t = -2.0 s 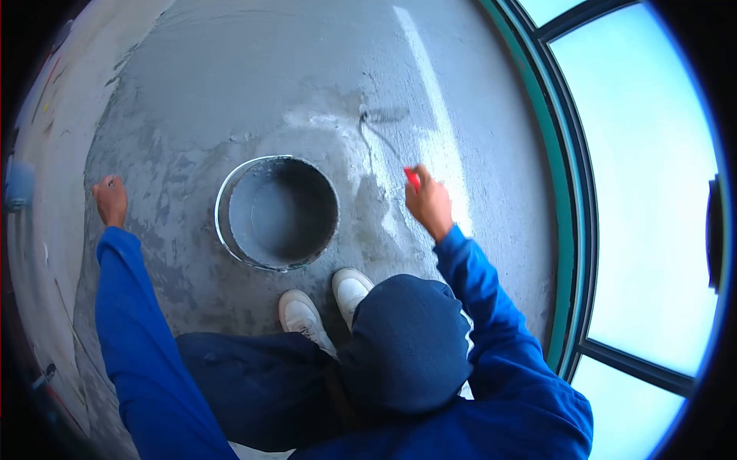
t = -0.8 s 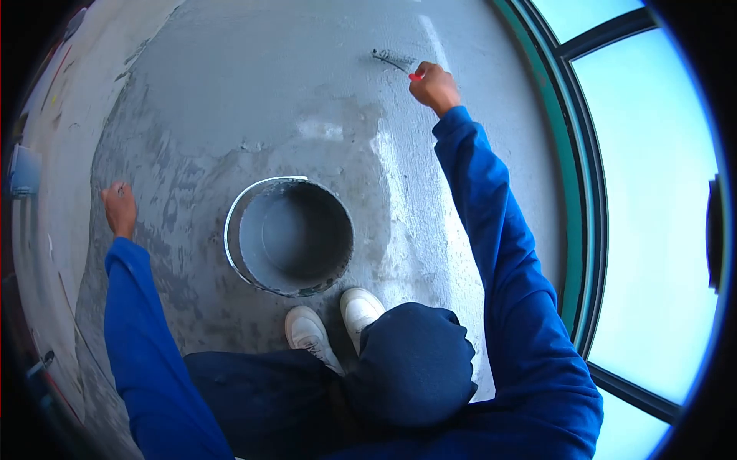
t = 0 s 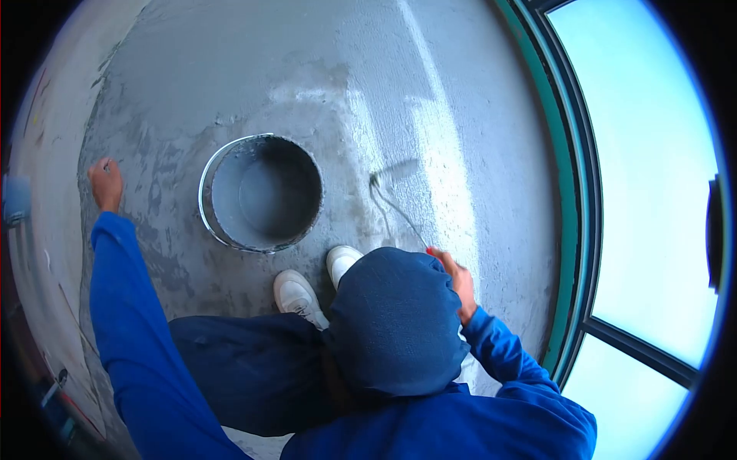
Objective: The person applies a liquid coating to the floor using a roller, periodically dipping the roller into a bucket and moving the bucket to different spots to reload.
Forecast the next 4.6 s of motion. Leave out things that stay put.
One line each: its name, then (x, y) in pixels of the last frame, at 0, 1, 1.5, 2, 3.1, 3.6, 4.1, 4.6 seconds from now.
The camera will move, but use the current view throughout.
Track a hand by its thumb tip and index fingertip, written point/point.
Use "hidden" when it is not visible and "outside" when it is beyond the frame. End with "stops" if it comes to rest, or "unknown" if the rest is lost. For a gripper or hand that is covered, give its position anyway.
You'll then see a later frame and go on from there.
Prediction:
paint roller with red handle: (395, 207) (332, 10) (393, 171) (448, 257) outside (429, 138) (448, 242) (386, 57)
left hand: (109, 160)/(106, 159) (109, 181)/(106, 181) (115, 158)/(109, 158) (138, 137)/(135, 138) (135, 150)/(133, 153) (128, 129)/(125, 128) (120, 136)/(116, 134) (127, 149)/(125, 150)
right hand: (433, 268)/(435, 251) (352, 23)/(353, 19) (423, 224)/(427, 210) (466, 329)/(471, 317) (412, 4)/(414, 7) (462, 183)/(465, 171) (472, 293)/(475, 279) (419, 82)/(420, 75)

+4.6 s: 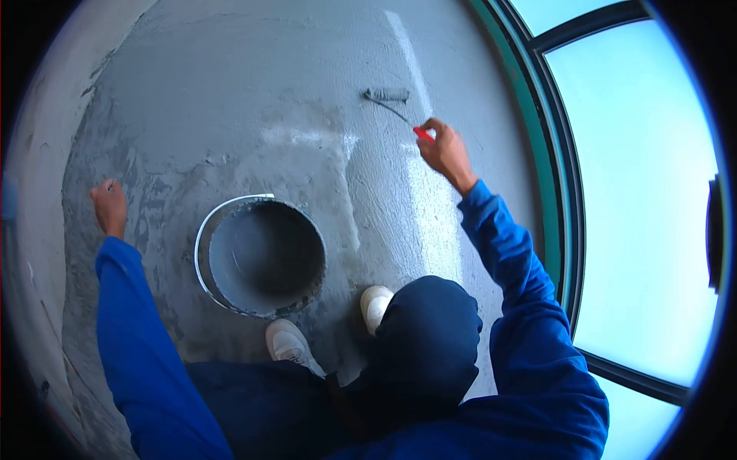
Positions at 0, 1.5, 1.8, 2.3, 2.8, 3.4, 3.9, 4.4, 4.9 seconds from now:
paint roller with red handle: (391, 109) (466, 347) (488, 321) (495, 153) (464, 58) (485, 249) (462, 168) (416, 42) (449, 194)
left hand: (113, 182)/(111, 181) (112, 154)/(107, 152) (106, 155)/(103, 158) (77, 200)/(69, 198) (62, 249)/(57, 248) (129, 165)/(122, 168) (146, 259)/(137, 256) (163, 302)/(155, 297) (184, 153)/(173, 166)
right hand: (424, 139)/(424, 131) (478, 387)/(483, 380) (496, 361)/(500, 353) (510, 189)/(512, 186) (481, 72)/(482, 70) (504, 299)/(509, 288) (479, 212)/(484, 202) (428, 58)/(430, 57) (474, 238)/(478, 229)

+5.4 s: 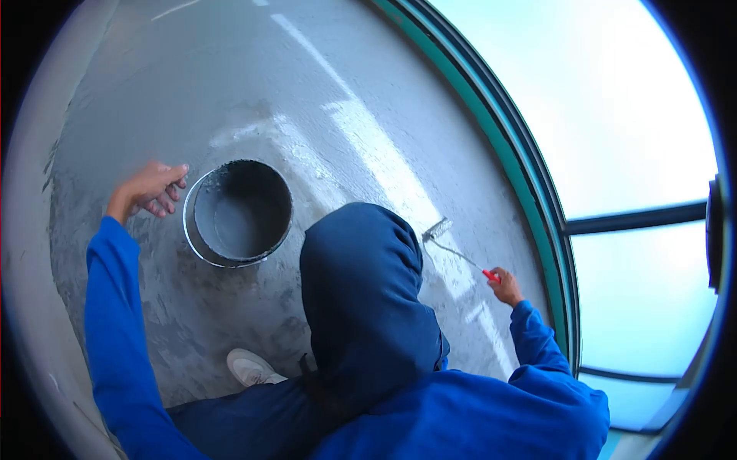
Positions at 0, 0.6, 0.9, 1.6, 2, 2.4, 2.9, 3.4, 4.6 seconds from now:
paint roller with red handle: (455, 252) (450, 241) (419, 232) (339, 196) (251, 227) (126, 352) (137, 346) (143, 355) (352, 288)
green bucket with yellow label: (241, 212) (244, 213) (248, 220) (173, 331) (142, 329) (136, 320) stops
left hand: (185, 165)/(179, 188) (194, 208)/(186, 217) (223, 175)/(219, 186) (131, 319)/(129, 331) (101, 328)/(105, 331) (105, 339)/(108, 338) (59, 290)/(59, 283) (63, 304)/(64, 302) (67, 300)/(67, 297)
right hand: (489, 282)/(491, 275) (481, 283)/(486, 272) (458, 273)/(462, 261) (393, 229)/(396, 217) (338, 235)/(335, 219) (151, 346)/(131, 341) (133, 327)/(131, 331) (185, 363)/(166, 357) (399, 324)/(400, 313)

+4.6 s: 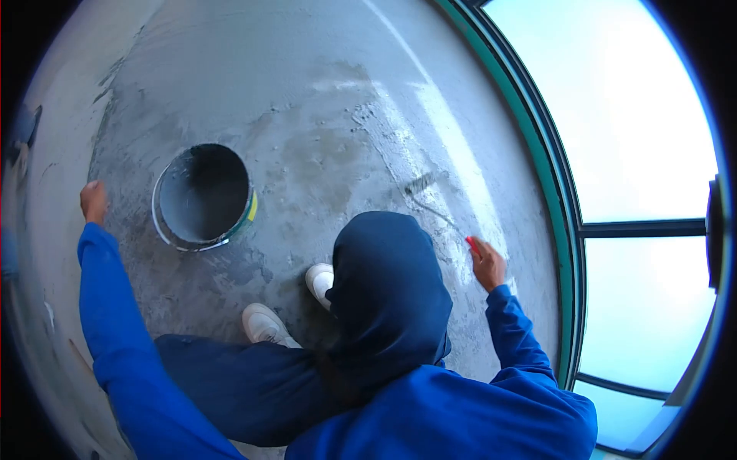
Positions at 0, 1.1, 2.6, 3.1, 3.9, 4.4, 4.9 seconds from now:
paint roller with red handle: (435, 213) (218, 208) (399, 183) (344, 164) (279, 153) (217, 210) (313, 137)
left hand: (100, 180)/(99, 181) (82, 189)/(83, 192) (88, 196)/(88, 197) (84, 213)/(86, 215) (89, 199)/(93, 203) (83, 196)/(85, 197) (90, 194)/(94, 195)
right hand: (472, 250)/(474, 238) (260, 169)/(253, 170) (437, 220)/(436, 208) (390, 201)/(385, 188) (386, 134)/(366, 120) (237, 179)/(226, 182) (410, 156)/(400, 134)

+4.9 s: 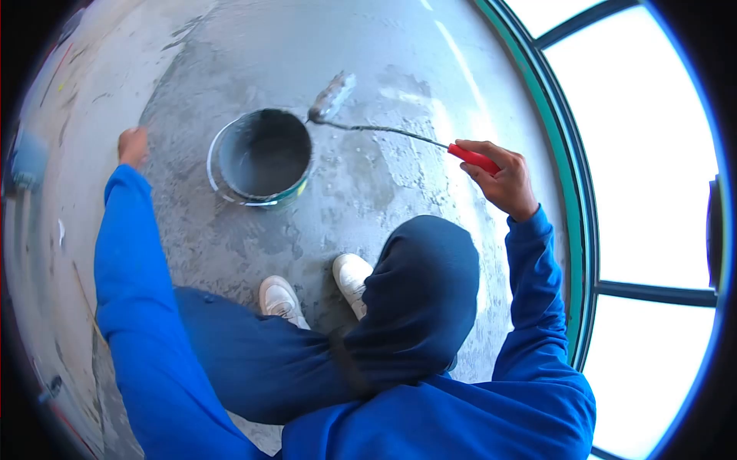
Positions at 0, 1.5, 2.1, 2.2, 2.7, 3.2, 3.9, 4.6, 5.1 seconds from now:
paint roller with red handle: (386, 129) (476, 206) (499, 242) (492, 199) (287, 151) (284, 160) (416, 113) (448, 199) (438, 200)
right hand: (466, 167)/(462, 145) (486, 245)/(493, 238) (514, 290)/(520, 281) (521, 254)/(527, 242) (352, 122)/(331, 118) (321, 139)/(310, 140) (451, 148)/(453, 134) (467, 244)/(473, 233) (461, 245)/(464, 231)

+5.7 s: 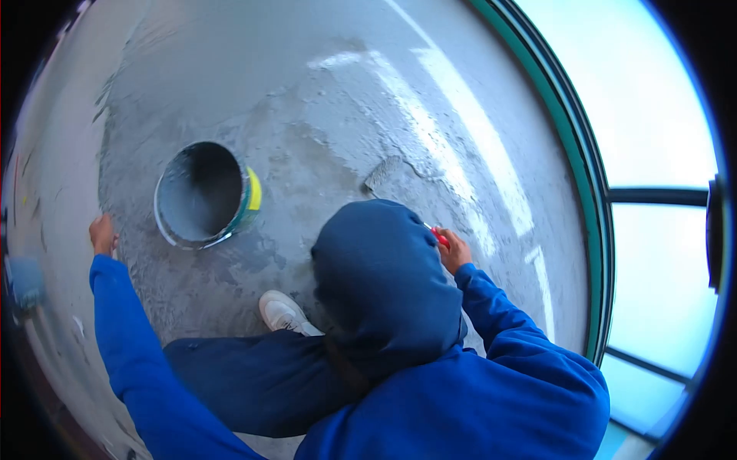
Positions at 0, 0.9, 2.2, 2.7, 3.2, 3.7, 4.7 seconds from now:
paint roller with red handle: (389, 193) (209, 202) (356, 173) (334, 143) (201, 208) (200, 211) (415, 202)
right hand: (438, 242)/(437, 228) (235, 155)/(218, 165) (404, 211)/(402, 197) (426, 165)/(414, 149) (237, 150)/(210, 161) (234, 162)/(217, 172) (451, 243)/(454, 232)

